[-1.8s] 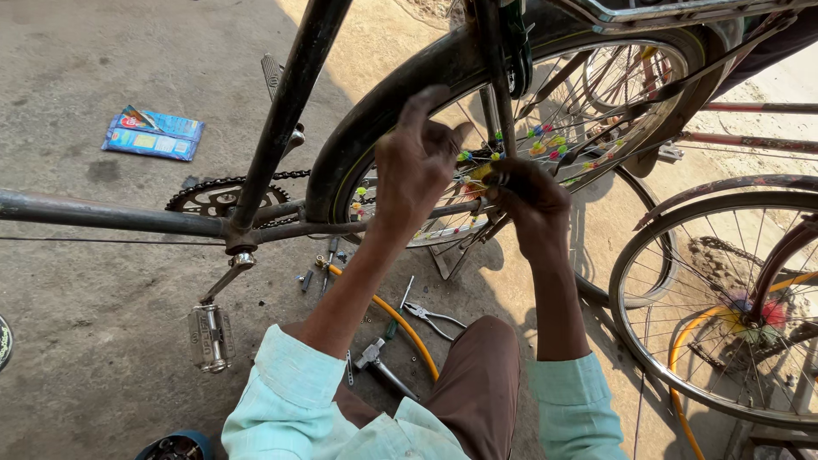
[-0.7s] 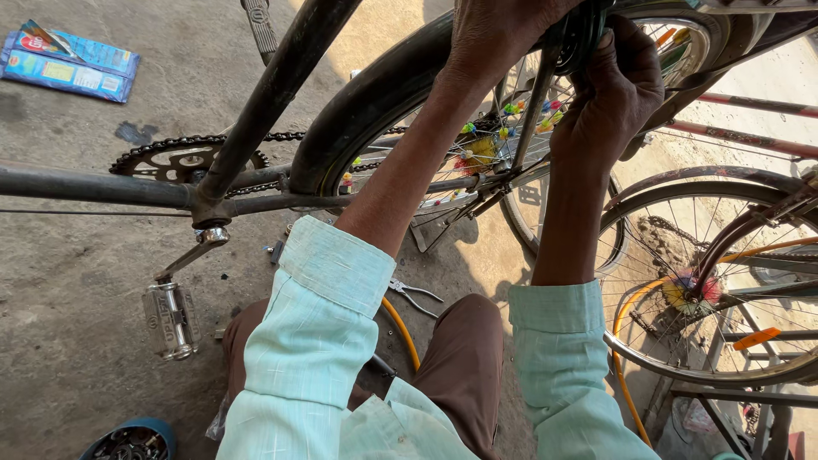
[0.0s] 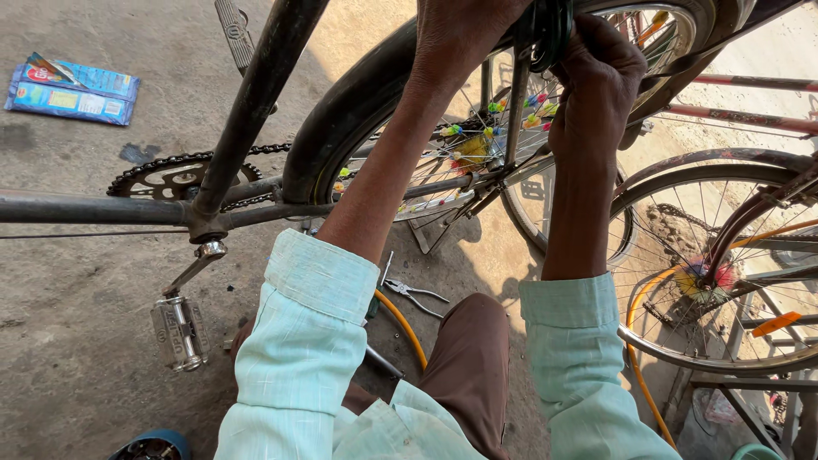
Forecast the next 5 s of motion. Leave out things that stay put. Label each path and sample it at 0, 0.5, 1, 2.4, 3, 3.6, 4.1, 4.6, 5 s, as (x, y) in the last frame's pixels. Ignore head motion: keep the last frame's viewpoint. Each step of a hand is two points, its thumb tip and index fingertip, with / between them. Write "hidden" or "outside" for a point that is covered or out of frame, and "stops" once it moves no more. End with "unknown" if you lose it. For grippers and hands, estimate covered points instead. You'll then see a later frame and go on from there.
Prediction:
small slotted metal bracket: hidden (527, 54) (511, 59) (513, 63) (523, 63) (531, 63) hidden hidden hidden
left hand: outside (491, 76)/(486, 49) (485, 68)/(485, 50) (509, 74)/(500, 53) (521, 72)/(515, 53) (444, 69)/(498, 38) unknown
right hand: (564, 32)/(560, 18) (519, 65)/(547, 38) (523, 67)/(548, 35) (511, 70)/(523, 44) (522, 76)/(535, 49) (537, 80)/(557, 45) unknown

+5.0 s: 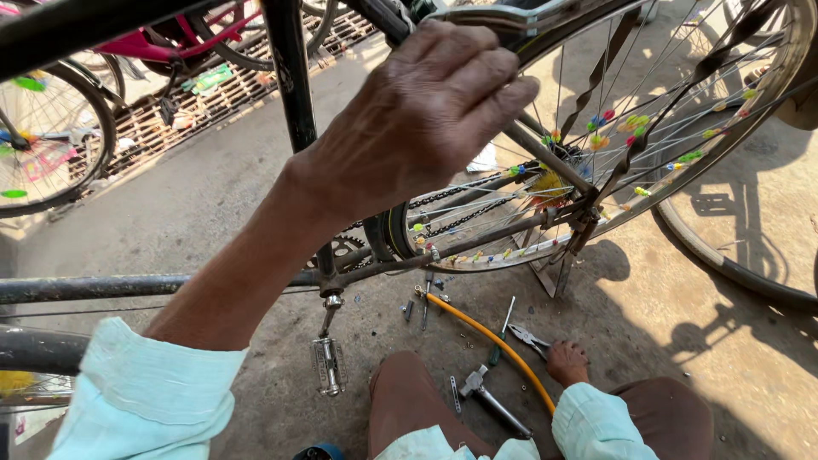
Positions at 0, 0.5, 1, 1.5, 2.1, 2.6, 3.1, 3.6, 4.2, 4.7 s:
silver metal pliers: (528, 339) (529, 306) (456, 206) (453, 187) (447, 189) (446, 193) (472, 255) (408, 329) stops
small slotted metal bracket: hidden hidden hidden hidden hidden hidden hidden (471, 103) (461, 107) (449, 108)
left hand: (489, 114)/(507, 91) (519, 104)/(527, 99) (521, 108)/(533, 100) (523, 113)/(546, 96) (523, 122)/(560, 90) (525, 123)/(562, 90) (505, 88)/(510, 75) (453, 125)/(461, 110) (449, 115)/(457, 98) (431, 115)/(439, 101)
right hand: (549, 348)/(558, 339) (517, 326)/(522, 327) (438, 242)/(429, 218) (432, 209)/(419, 190) (429, 201)/(417, 190) (428, 204)/(413, 206) (468, 292)/(469, 293) (513, 220)/(517, 202) (472, 90)/(471, 63) (459, 98)/(464, 85)

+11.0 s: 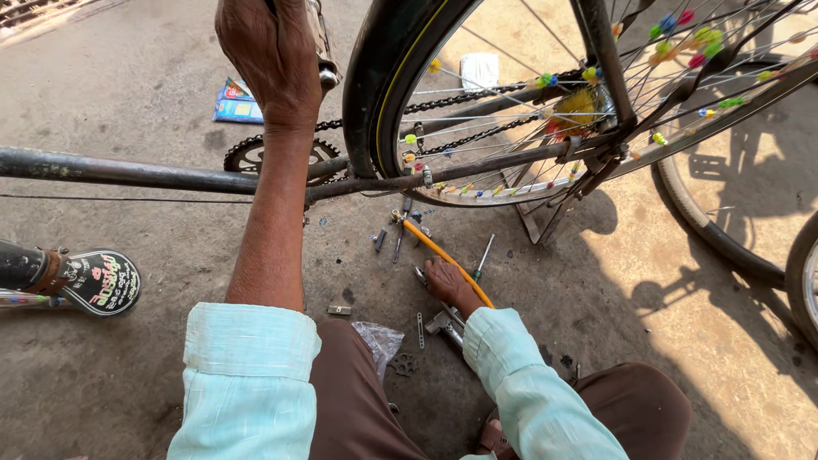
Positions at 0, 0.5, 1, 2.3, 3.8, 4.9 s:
right hand: (430, 274)/(431, 267) (501, 214)/(509, 194) (498, 11)/outside outside outside outside

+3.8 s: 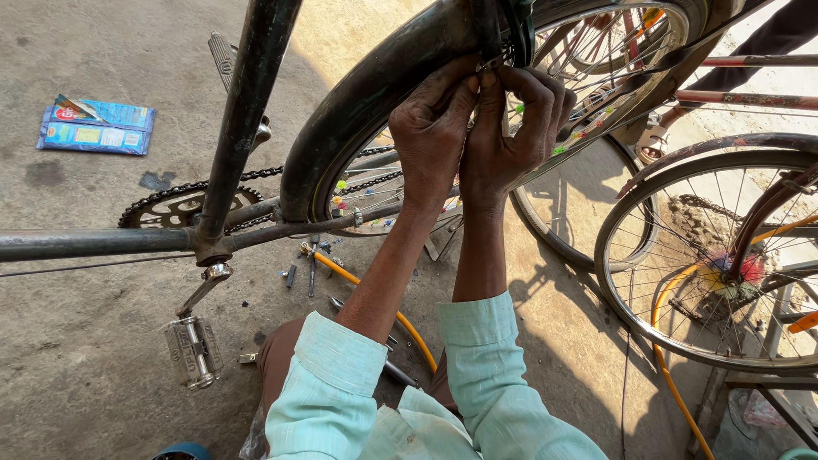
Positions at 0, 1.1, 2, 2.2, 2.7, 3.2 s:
small slotted metal bracket: (491, 63) (489, 66) (472, 62) (477, 57) (481, 67) (486, 77)
right hand: (487, 74)/(500, 75) (489, 70)/(514, 64) (478, 56)/(501, 29) (487, 60)/(498, 36) (494, 74)/(498, 65) (484, 88)/(514, 45)

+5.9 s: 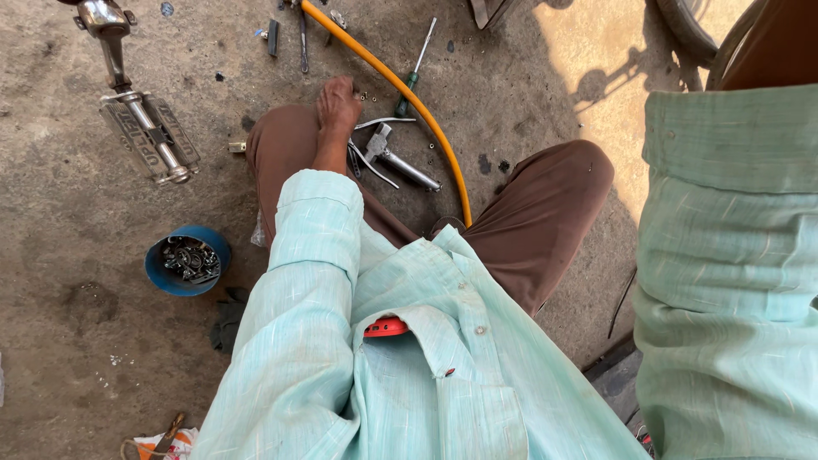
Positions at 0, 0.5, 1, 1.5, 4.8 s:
left hand: (354, 98)/(350, 92) (364, 101)/(361, 94) (370, 104)/(366, 93) (383, 64)/(382, 53) unknown

